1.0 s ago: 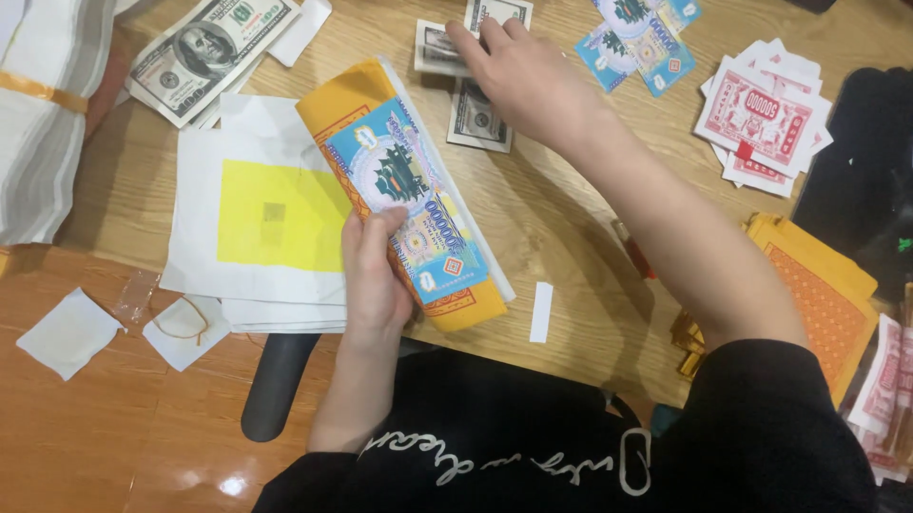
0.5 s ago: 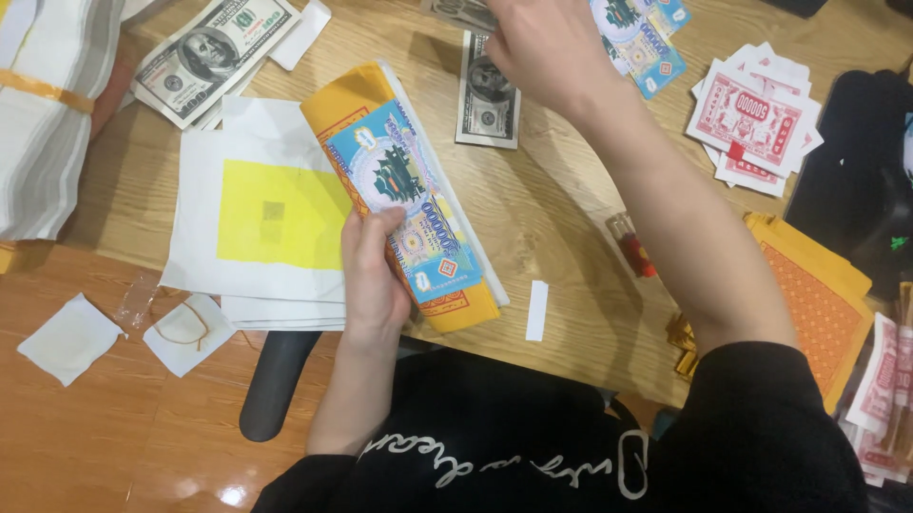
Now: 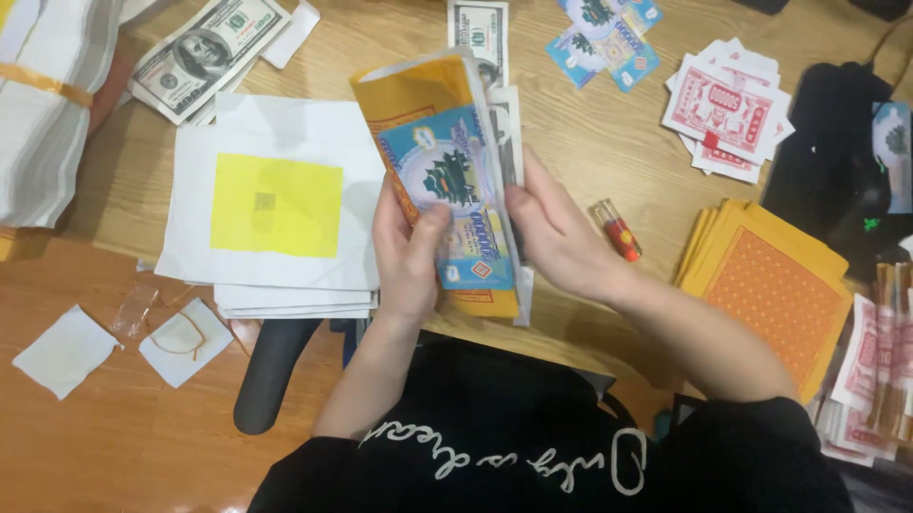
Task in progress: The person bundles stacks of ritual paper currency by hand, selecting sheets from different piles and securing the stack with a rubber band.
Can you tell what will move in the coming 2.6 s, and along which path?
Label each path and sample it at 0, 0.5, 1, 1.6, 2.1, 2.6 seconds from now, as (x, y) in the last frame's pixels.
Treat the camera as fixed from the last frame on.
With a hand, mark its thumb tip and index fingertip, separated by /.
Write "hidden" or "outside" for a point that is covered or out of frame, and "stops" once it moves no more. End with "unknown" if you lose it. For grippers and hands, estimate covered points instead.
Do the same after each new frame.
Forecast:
yellow paper stack with blue note on top: (439, 185) (496, 231) (510, 239) (643, 245) (667, 301) (684, 283)
imitation hundred-dollar bill: (508, 171) (553, 229) (562, 244) hidden hidden hidden
red and white 50000 note: (722, 107) (722, 107) (734, 94) (791, 257) (783, 357) (692, 316)
left hand: (442, 204)/(423, 153) (494, 244)/(489, 210) (511, 244)/(510, 203) (635, 253)/(643, 213) (661, 304)/(672, 256) (672, 305)/(676, 258)
right hand: (513, 181)/(473, 142) (660, 155)/(633, 138) (734, 136)/(733, 93) (721, 289)/(737, 256) (721, 345)/(748, 284) (618, 339)/(738, 281)

